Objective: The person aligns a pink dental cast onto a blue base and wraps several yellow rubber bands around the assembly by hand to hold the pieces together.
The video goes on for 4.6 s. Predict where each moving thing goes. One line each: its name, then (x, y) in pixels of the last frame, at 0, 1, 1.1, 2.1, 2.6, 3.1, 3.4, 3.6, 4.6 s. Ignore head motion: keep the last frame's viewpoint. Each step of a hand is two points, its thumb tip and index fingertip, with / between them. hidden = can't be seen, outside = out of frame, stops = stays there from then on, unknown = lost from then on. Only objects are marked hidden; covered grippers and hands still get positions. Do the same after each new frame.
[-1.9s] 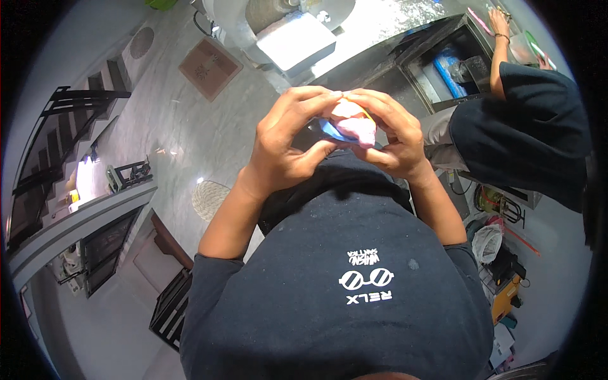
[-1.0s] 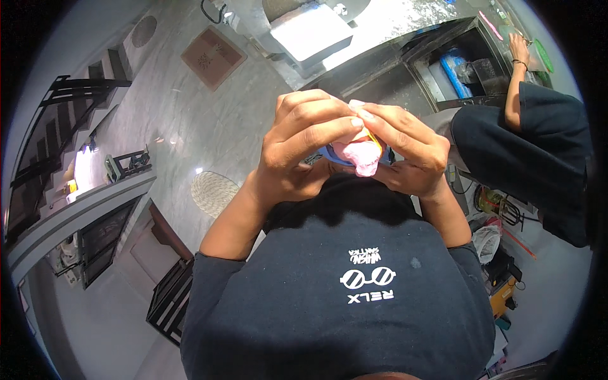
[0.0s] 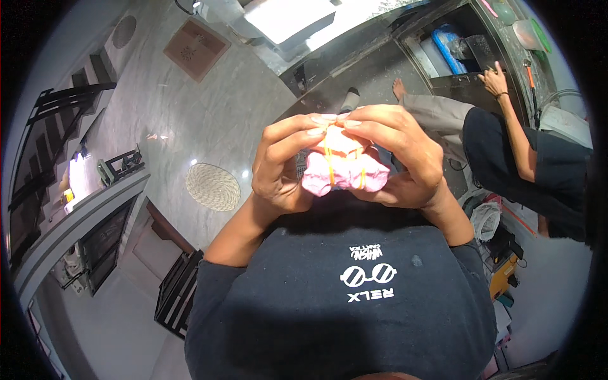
pink and blue dental cast assembly: (344, 163) (359, 168) (359, 167) (364, 109) (321, 115) (315, 134) (321, 130) (322, 126) (331, 122)
left hand: (337, 167)/(322, 131) (343, 168)/(335, 156) (344, 167)/(337, 154) (351, 121)/(350, 88) (322, 128)/(315, 104) (305, 131)/(309, 124) (316, 133)/(321, 123) (323, 137)/(321, 116) (336, 137)/(331, 112)
right hand: (346, 174)/(350, 126) (362, 174)/(380, 149) (363, 173)/(379, 147) (364, 129)/(372, 90) (335, 130)/(330, 104) (325, 124)/(322, 128) (332, 133)/(327, 124) (333, 138)/(329, 117) (340, 138)/(336, 113)

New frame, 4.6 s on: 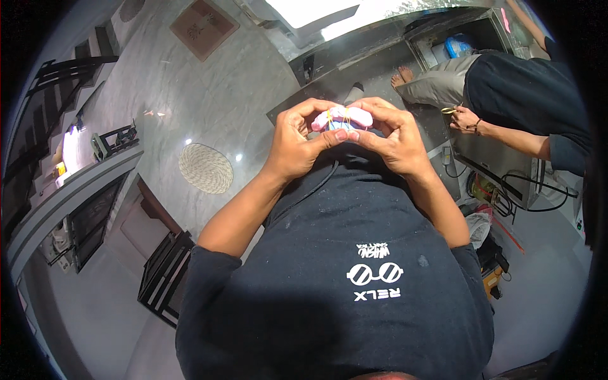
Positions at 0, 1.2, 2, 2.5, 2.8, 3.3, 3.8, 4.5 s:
pink and blue dental cast assembly: (342, 120) (424, 54) (410, 58) (404, 65) (413, 87) (403, 75) (388, 58) (373, 74)
left hand: (346, 136)/(343, 110) (426, 69)/(409, 37) (419, 75)/(390, 50) (415, 73)/(385, 51) (419, 101)/(397, 69) (361, 81)/(378, 60) (378, 75)/(353, 46) (370, 99)/(344, 60)
right hand: (349, 138)/(348, 111) (435, 76)/(422, 44) (429, 75)/(406, 48) (424, 77)/(399, 64) (432, 94)/(407, 80) (422, 79)/(395, 52) (413, 91)/(400, 35) (395, 113)/(386, 55)

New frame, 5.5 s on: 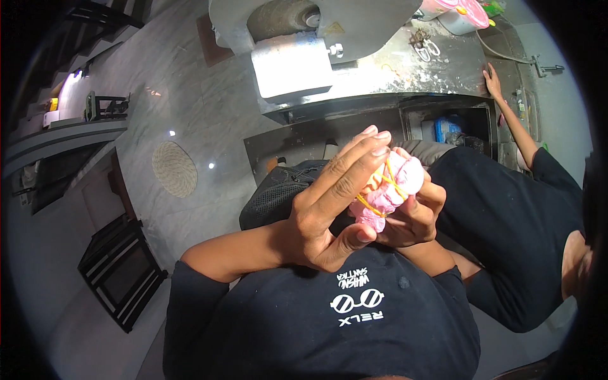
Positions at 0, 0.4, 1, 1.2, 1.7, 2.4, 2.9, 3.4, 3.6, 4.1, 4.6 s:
pink and blue dental cast assembly: (386, 186) (385, 191) (353, 172) (354, 193) (353, 209) (359, 186) (388, 134) (371, 118) (367, 123) (367, 120) (366, 111)
left hand: (373, 247)/(376, 144) (384, 264)/(378, 151) (362, 192)/(360, 143) (359, 217)/(365, 168) (347, 229)/(353, 191) (356, 206)/(360, 163) (384, 150)/(373, 104) (345, 111)/(363, 112) (343, 114)/(361, 117) (339, 106)/(361, 116) (360, 133)/(339, 83)
right hand: (357, 208)/(401, 194) (352, 212)/(404, 199) (369, 190)/(387, 161) (361, 211)/(365, 160) (360, 226)/(359, 189) (367, 201)/(371, 164) (386, 154)/(403, 114) (393, 140)/(395, 109) (391, 139)/(390, 117) (383, 143)/(384, 111) (375, 143)/(380, 92)

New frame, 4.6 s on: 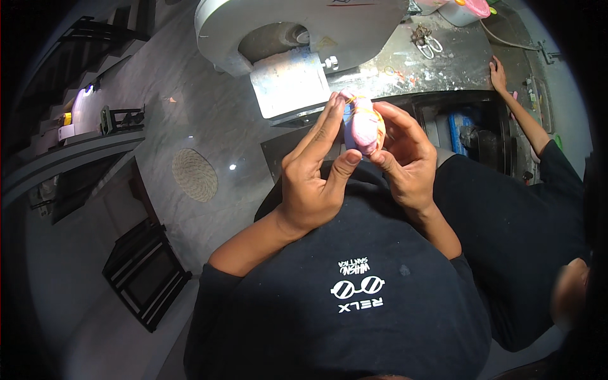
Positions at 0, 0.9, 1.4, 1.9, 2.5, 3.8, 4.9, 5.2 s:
pink and blue dental cast assembly: (363, 126) (349, 141) (343, 160) (347, 152) (395, 104) (386, 145) (454, 59) (461, 59)
left hand: (357, 149)/(336, 100) (338, 168)/(331, 120) (331, 196)/(336, 123) (334, 178)/(335, 115) (364, 116)/(370, 91) (371, 148)/(382, 121) (309, 191)/(289, 174) (343, 159)/(327, 134)
right hand: (372, 156)/(377, 104) (350, 183)/(367, 130) (342, 211)/(374, 165) (348, 195)/(380, 152) (383, 113)/(393, 89) (400, 151)/(393, 121) (452, 64)/(460, 53) (459, 68)/(467, 52)

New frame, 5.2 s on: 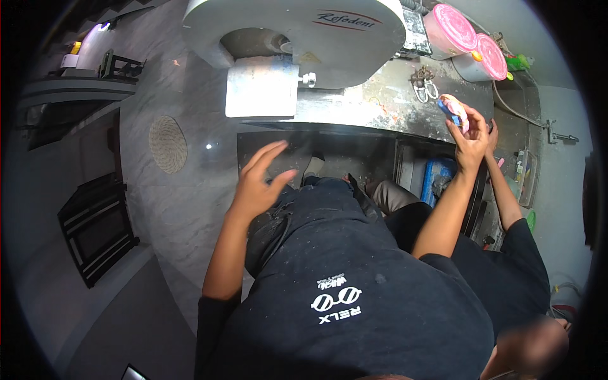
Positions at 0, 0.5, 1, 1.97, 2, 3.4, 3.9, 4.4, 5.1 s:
pink and blue dental cast assembly: (453, 112) (383, 155) (365, 165) (337, 170) (334, 172) (295, 147) (295, 147) (317, 176) (299, 196)
yellow rubber band: hidden hidden hidden hidden hidden (376, 111) (375, 113) (378, 130) (323, 163)
left hand: (295, 175)/(286, 147) (383, 180)/(386, 126) (365, 182)/(368, 137) (343, 184)/(340, 144) (340, 186)/(335, 145) (280, 143)/(293, 124) (305, 157)/(295, 127) (316, 192)/(317, 140) (293, 219)/(315, 182)
right hand: (448, 120)/(463, 107) (389, 172)/(396, 126) (378, 178)/(374, 139) (361, 183)/(350, 148) (358, 185)/(346, 151) (376, 111)/(379, 109) (378, 109)/(380, 108) (381, 128)/(383, 120) (332, 166)/(335, 161)

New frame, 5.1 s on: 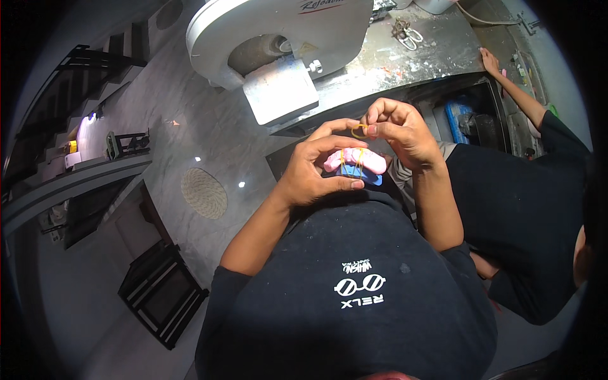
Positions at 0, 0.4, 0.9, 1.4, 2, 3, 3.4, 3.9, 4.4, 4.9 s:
pink and blue dental cast assembly: (355, 164) (304, 211) (312, 180) (325, 146) (284, 113) (260, 82) (258, 81) (280, 98) (306, 105) (314, 126)
yellow rubber band: (362, 128) (361, 156) (337, 165) (329, 134) (313, 119) (348, 106) (332, 105) (331, 107) (339, 106) (335, 123)
left hand: (358, 188)/(363, 147) (281, 235)/(322, 185) (318, 203)/(325, 165) (333, 159)/(318, 120) (267, 111)/(267, 84) (224, 95)/(242, 59) (223, 93)/(234, 60) (251, 113)/(255, 68) (320, 120)/(302, 82) (333, 141)/(324, 103)
right hand: (371, 128)/(371, 122) (415, 131)/(412, 117) (368, 191)/(354, 154) (340, 165)/(331, 120) (317, 143)/(334, 122) (324, 146)/(324, 53) (302, 147)/(304, 70) (330, 107)/(311, 85) (323, 115)/(325, 100) (329, 111)/(327, 110)

